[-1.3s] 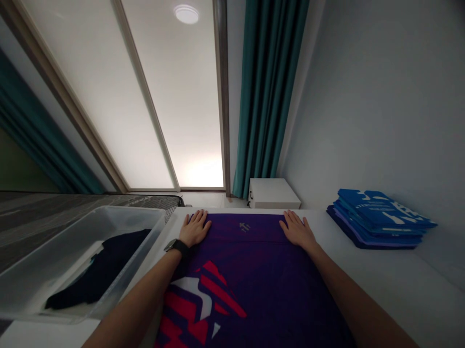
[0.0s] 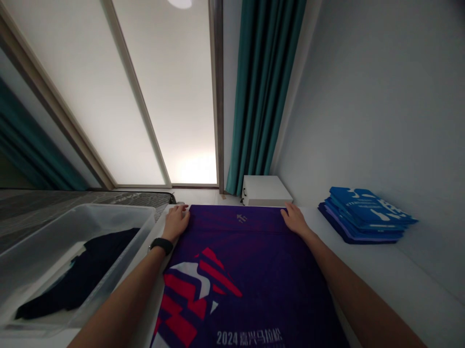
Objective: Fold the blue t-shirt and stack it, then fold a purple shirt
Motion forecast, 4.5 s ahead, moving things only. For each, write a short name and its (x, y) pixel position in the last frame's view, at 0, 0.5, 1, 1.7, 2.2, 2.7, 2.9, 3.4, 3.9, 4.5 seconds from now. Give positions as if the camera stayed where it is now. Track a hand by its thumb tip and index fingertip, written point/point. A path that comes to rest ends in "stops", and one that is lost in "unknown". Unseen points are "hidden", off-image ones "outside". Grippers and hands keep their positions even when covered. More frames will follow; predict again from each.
left hand: (188, 211)/(187, 207) (185, 222)/(181, 229) (187, 223)/(182, 228) (181, 220)/(180, 228) (182, 224)/(178, 233) (190, 223)/(190, 216) (223, 227)/(225, 214) (205, 219)/(205, 209) (207, 222)/(206, 211) (204, 217)/(208, 211)
right hand: (283, 211)/(285, 204) (300, 225)/(297, 218) (300, 226)/(302, 220) (303, 225)/(302, 221) (305, 227)/(302, 223) (298, 227)/(295, 221) (270, 225)/(265, 215) (272, 218)/(272, 209) (271, 222)/(271, 212) (275, 220)/(274, 212)

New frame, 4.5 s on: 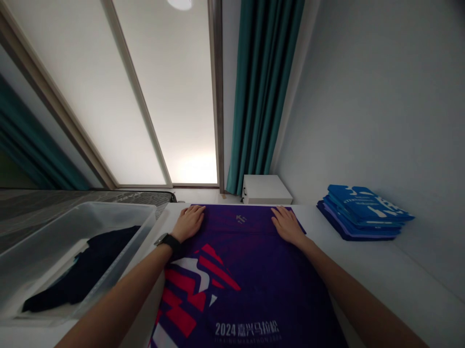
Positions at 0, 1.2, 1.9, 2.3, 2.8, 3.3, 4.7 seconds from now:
purple printed shirt: (243, 265) (243, 263) (243, 262) (245, 274) (244, 284) (243, 285) (245, 290)
left hand: (203, 215)/(207, 208) (194, 207)/(190, 209) (188, 203)/(188, 206) (181, 211)/(181, 210) (166, 260)/(170, 259) (169, 255)/(169, 254) (157, 253)/(165, 251)
right hand: (274, 218)/(272, 209) (286, 210)/(289, 213) (294, 207)/(292, 207) (305, 217)/(304, 217) (322, 264)/(315, 260) (318, 258)/(314, 247) (175, 274)/(178, 261)

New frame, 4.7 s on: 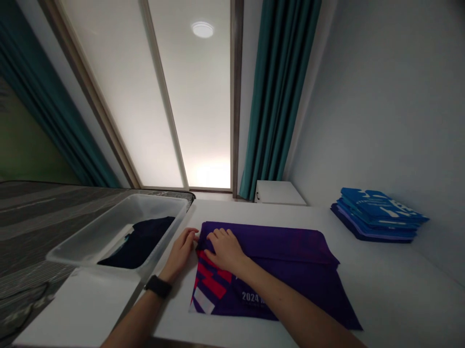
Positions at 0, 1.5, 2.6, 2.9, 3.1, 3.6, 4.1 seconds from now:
left hand: (195, 232)/(199, 232) (206, 221)/(206, 220) (206, 223)/(208, 222) (207, 222)/(208, 222) (207, 220)/(208, 220) (224, 240)/(224, 226) (302, 253)/(300, 251)
right hand: (208, 250)/(210, 241) (205, 249)/(205, 250) (282, 246)/(276, 239) (283, 247)/(275, 239) (285, 247)/(277, 240) (290, 245)/(282, 239) (337, 241)/(329, 231)

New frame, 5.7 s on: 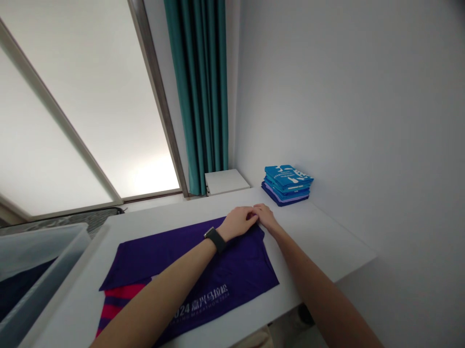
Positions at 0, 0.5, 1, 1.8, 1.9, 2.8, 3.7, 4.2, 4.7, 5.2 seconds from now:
purple printed shirt: (196, 268) (199, 268) (200, 267) (201, 271) (202, 268) (200, 245) (198, 239) (196, 237) (194, 239) (193, 260)
left hand: (257, 217)/(257, 218) (252, 252)/(256, 238) (249, 249)/(251, 233) (158, 253)/(163, 235) (159, 251)/(164, 234) (162, 233)/(168, 220) (163, 244)/(167, 230) (162, 252)/(161, 253) (157, 259)/(157, 264) (137, 339)/(143, 345)

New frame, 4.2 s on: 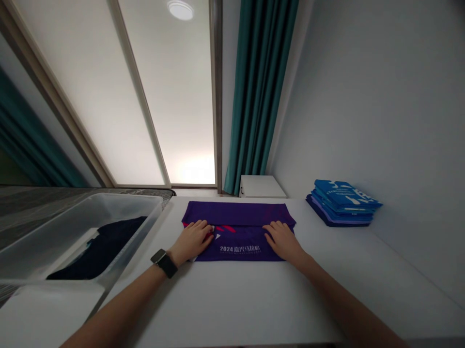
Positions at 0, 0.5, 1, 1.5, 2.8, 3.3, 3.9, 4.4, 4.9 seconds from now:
purple printed shirt: (239, 230) (239, 231) (240, 249) (240, 251) stops
left hand: (213, 234)/(211, 235) (211, 238)/(210, 243) (201, 295)/(203, 302) (219, 290)/(228, 259) (211, 249)/(214, 228) (197, 238)/(198, 223) (212, 212)/(213, 203) (200, 210)/(200, 203) (194, 203)/(195, 204)
right hand: (267, 233)/(263, 230) (270, 239)/(267, 241) (290, 285)/(287, 290) (286, 269)/(278, 253) (271, 247)/(272, 229) (284, 235)/(285, 224) (266, 212)/(267, 205) (277, 212)/(278, 205) (282, 204)/(281, 206)

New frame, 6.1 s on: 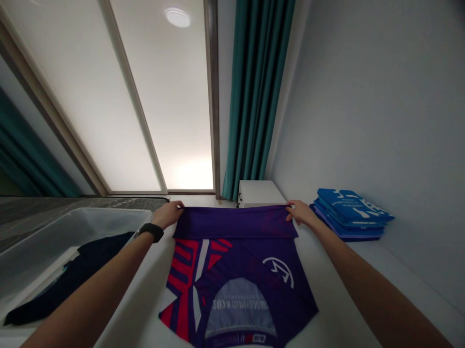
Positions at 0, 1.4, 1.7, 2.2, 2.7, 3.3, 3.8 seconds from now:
purple printed shirt: (238, 269) (239, 282) (236, 279) stops
left hand: (182, 210)/(184, 209) (165, 270)/(163, 276) (165, 267)/(164, 267) (191, 260)/(195, 240) (228, 253)/(229, 236) (228, 253)/(229, 235) (221, 250)/(222, 234)
right hand: (287, 209)/(284, 208) (316, 262)/(314, 268) (307, 265)/(303, 255) (284, 254)/(279, 240) (236, 252)/(236, 236) (269, 248)/(268, 233) (278, 245)/(277, 232)

